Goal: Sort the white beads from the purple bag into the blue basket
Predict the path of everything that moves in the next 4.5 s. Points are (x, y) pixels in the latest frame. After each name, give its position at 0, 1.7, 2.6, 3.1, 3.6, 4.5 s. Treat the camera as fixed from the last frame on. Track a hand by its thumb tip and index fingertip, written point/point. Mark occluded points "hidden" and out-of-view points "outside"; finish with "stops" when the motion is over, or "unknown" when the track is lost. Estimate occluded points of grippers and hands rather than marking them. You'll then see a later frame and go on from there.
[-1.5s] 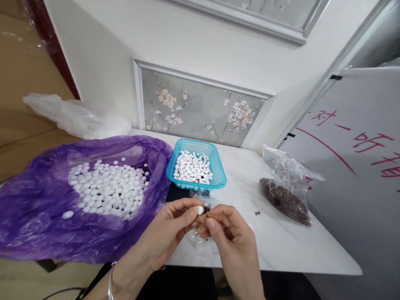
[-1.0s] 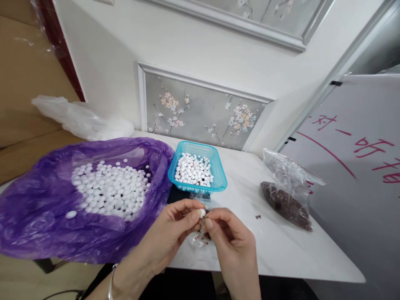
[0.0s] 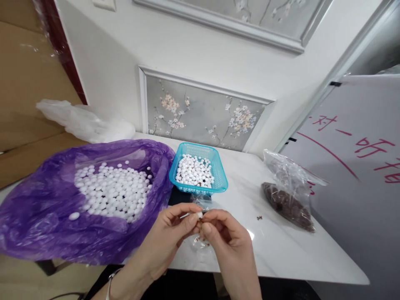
white bead: (200, 215) (189, 192) hidden hidden hidden hidden
left hand: (202, 215)/(203, 212) (195, 191)/(196, 186) unknown
right hand: (203, 223)/(201, 220) (208, 233)/(203, 234) unknown

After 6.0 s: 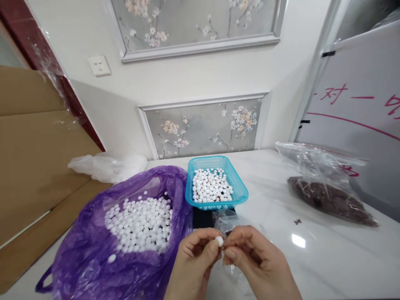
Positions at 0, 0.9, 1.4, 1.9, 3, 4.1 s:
white bead: (219, 241) (221, 247) (221, 247) (222, 249) (218, 246) (206, 235)
left hand: (221, 242)/(220, 237) (222, 247)/(220, 242) (222, 248)/(220, 242) (226, 249)/(222, 245) (220, 249)/(218, 244) (207, 235)/(205, 230)
right hand: (224, 244)/(227, 249) (234, 249)/(228, 252) (233, 251)/(231, 253) (234, 251)/(236, 249) (225, 253)/(222, 260) (226, 249)/(217, 252)

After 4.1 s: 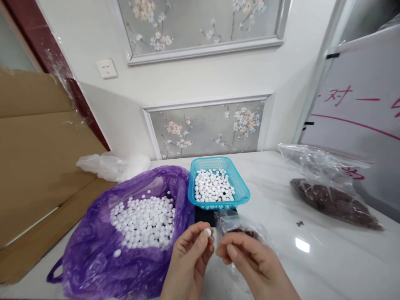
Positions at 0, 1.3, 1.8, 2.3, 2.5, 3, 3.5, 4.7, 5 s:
white bead: (208, 232) (213, 242) (220, 248) (219, 246) (220, 249) (222, 255) (212, 244) hidden hidden
small brown bead cap: hidden (208, 244) (224, 252) hidden hidden hidden (211, 250) hidden hidden
left hand: (209, 232)/(207, 227) (219, 251)/(214, 240) (221, 254)/(223, 248) (220, 251)/(219, 247) (222, 252)/(220, 248) (223, 259)/(223, 257) (213, 245)/(212, 240) (162, 226)/(170, 222) (167, 211)/(172, 206)
right hand: (227, 245)/(219, 248) (231, 252)/(222, 255) (226, 253)/(226, 264) (230, 255)/(228, 261) (227, 250)/(228, 259) (226, 251)/(229, 253) (239, 242)/(236, 246) (236, 245)/(227, 252) (238, 243)/(236, 249)

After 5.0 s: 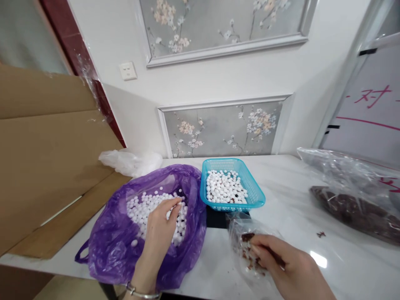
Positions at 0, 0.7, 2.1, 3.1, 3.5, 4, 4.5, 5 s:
white bead: (180, 203) (231, 237) (222, 249) (228, 255) (229, 258) (224, 241) (220, 241) (213, 178)
small brown bead cap: hidden (255, 250) hidden (233, 258) (233, 260) (224, 243) hidden hidden
left hand: (181, 207)/(185, 202) (237, 246)/(226, 218) (220, 241)/(228, 250) (230, 251)/(233, 252) (233, 255)/(238, 257) (223, 240)/(225, 235) (225, 247)/(218, 234) (216, 183)/(215, 173)
right hand: (253, 245)/(250, 250) (257, 251)/(255, 258) unknown

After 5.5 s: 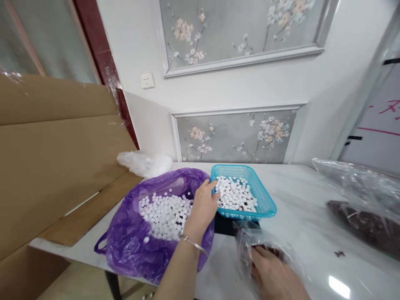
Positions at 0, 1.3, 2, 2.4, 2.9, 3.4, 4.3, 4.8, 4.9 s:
white bead: hidden (237, 241) (254, 251) (257, 255) (254, 252) (254, 256) (253, 266) stops
small brown bead cap: hidden (264, 252) (272, 260) (263, 271) (267, 263) (263, 265) (259, 274) (259, 275) (256, 274)
left hand: (216, 194)/(218, 181) (235, 235)/(241, 238) (254, 251)/(255, 243) (260, 258)/(257, 244) (256, 252)/(257, 251) (257, 254)/(258, 254) (257, 266)/(257, 264) stops
right hand: (258, 261)/(244, 258) (270, 255)/(267, 250) (271, 260)/(275, 260) (264, 272)/(273, 269) (268, 263)/(268, 268) (266, 263)/(266, 272) (260, 269)/(263, 273) (255, 266)/(262, 271) (254, 265)/(261, 270)

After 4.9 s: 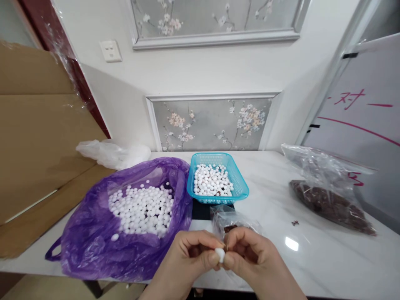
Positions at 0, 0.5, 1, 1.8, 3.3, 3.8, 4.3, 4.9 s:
white bead: (219, 255) (212, 239) (213, 243) (211, 242) hidden hidden hidden hidden
white bead: (115, 237) (115, 237) (115, 237) (115, 237) hidden (149, 233) (196, 233) (203, 238)
small brown bead cap: (223, 262) (214, 244) (211, 245) (207, 247) hidden hidden hidden hidden
small brown bead cap: hidden hidden hidden hidden hidden hidden (228, 246) (214, 241)
left hand: (225, 254)/(225, 253) (214, 250)/(216, 237) (217, 246)/(217, 238) (204, 239)/(213, 234) (113, 250)/(123, 253) (158, 228)/(161, 223) (202, 227)/(206, 228) (208, 234)/(210, 236)
right hand: (222, 254)/(229, 256) (231, 243)/(228, 250) (225, 252)/(222, 263) (236, 240)/(224, 236) unknown

